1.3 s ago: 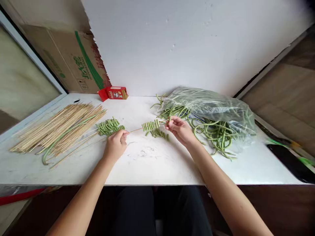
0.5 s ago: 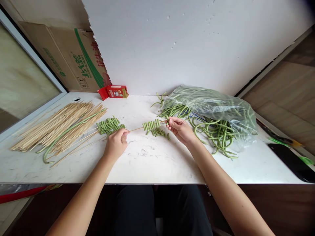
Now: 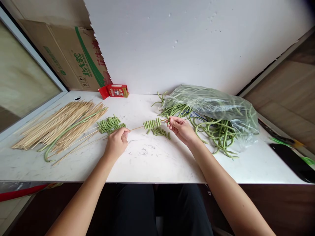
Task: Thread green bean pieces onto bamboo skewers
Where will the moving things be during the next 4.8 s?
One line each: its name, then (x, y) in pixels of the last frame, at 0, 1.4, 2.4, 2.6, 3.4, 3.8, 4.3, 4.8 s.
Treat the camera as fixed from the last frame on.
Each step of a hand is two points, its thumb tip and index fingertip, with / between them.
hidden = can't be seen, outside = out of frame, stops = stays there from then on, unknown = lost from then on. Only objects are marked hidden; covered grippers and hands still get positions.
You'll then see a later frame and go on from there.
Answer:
short green bean piece: (168, 121) (166, 121) (163, 122) (164, 121) (165, 121) (164, 122) (163, 124) (163, 125)
right hand: (170, 120)/(169, 120) (167, 120)/(166, 122) (165, 121)/(165, 121) (165, 121)/(165, 121) (168, 120)/(165, 120) (165, 121)/(166, 123) (164, 123)/(166, 126) (163, 124)/(165, 127)

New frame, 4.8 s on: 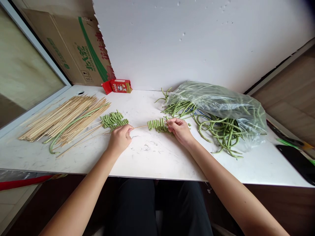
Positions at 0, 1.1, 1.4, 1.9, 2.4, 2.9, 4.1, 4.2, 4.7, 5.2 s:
short green bean piece: (166, 122) (162, 117) (162, 118) (162, 117) (163, 117) (163, 117) (163, 119) stops
short green bean piece: hidden (172, 133) (169, 131) (173, 120) (172, 116) (170, 116) (170, 116) (170, 117) stops
right hand: (167, 121)/(168, 124) (171, 125)/(176, 129) (170, 136)/(177, 135) (173, 120)/(173, 121) (174, 117)/(171, 117) (172, 118)/(170, 117) (171, 119)/(171, 118) (171, 120)/(171, 118) (170, 120)/(169, 120) (169, 121)/(169, 120)

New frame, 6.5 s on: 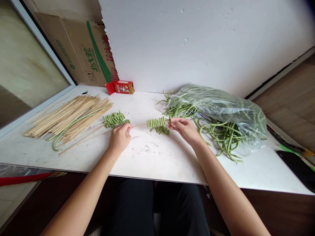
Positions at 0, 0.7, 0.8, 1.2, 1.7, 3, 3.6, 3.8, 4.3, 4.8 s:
right hand: (172, 120)/(171, 121) (170, 122)/(170, 123) (170, 123)/(169, 124) (168, 123)/(168, 125) (167, 124)/(168, 125) (170, 120)/(169, 126) (169, 129)/(168, 128) (171, 133)/(168, 130) (166, 134)/(168, 130) (168, 134)/(168, 129)

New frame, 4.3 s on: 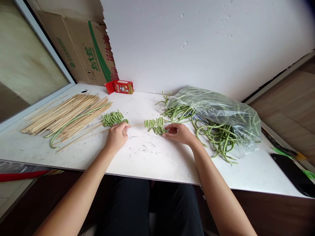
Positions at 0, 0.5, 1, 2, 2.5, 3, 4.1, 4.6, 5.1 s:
bamboo skewer loaded with green bean pieces: (146, 123) (146, 124) (127, 114) (104, 124) stops
thin bamboo skewer: hidden hidden hidden hidden hidden hidden (72, 105) (60, 91) (135, 117)
short green bean piece: (161, 122) (160, 120) (141, 108) hidden hidden hidden hidden hidden hidden
short green bean piece: (163, 121) (162, 120) (143, 107) hidden hidden hidden hidden hidden hidden
left hand: (124, 129)/(129, 129) (124, 129)/(130, 129) (108, 124)/(111, 123) (94, 134)/(97, 134) (91, 132)/(93, 132) (62, 118)/(59, 120) (57, 121)/(57, 121) (38, 113)/(43, 111) (107, 138)/(111, 138)
right hand: (164, 135)/(166, 131) (165, 135)/(166, 130) (164, 129)/(166, 131) (165, 128)/(168, 133) (165, 127)/(169, 133) (166, 126)/(171, 134) (165, 126)/(172, 134) (165, 130)/(169, 131) (167, 136)/(167, 132)

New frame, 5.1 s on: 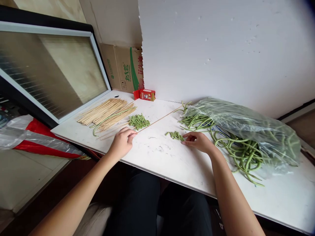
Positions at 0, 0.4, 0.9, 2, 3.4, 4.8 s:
thin bamboo skewer: (157, 121) (163, 116) (152, 111) (162, 136) (166, 129) (167, 129)
short green bean piece: (184, 140) (184, 136) (189, 130) (192, 125) (194, 125) (195, 125)
left hand: (133, 135)/(136, 135) (143, 137)/(146, 138) (145, 139)/(146, 138) (147, 146)/(147, 150) (151, 132)/(147, 136) (151, 132)/(147, 137)
right hand: (182, 142)/(183, 139) (185, 137)/(186, 137) (187, 129)/(189, 130) (193, 125)/(190, 125) (195, 124)/(192, 125) (196, 123)/(193, 125)

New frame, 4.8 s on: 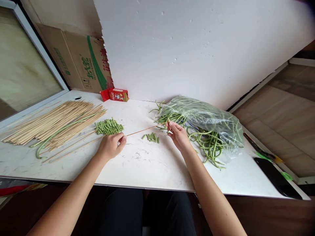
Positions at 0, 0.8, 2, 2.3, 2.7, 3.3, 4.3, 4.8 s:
short green bean piece: (169, 125) (168, 125) (165, 128) (164, 128) (160, 129) (157, 129) (151, 132) (151, 133)
right hand: (170, 123)/(167, 124) (168, 123)/(168, 126) (165, 126)/(165, 128) (164, 127)/(164, 129) (161, 129)/(160, 131) (157, 129)/(157, 133) (152, 133)/(151, 136) (151, 133)/(150, 137)

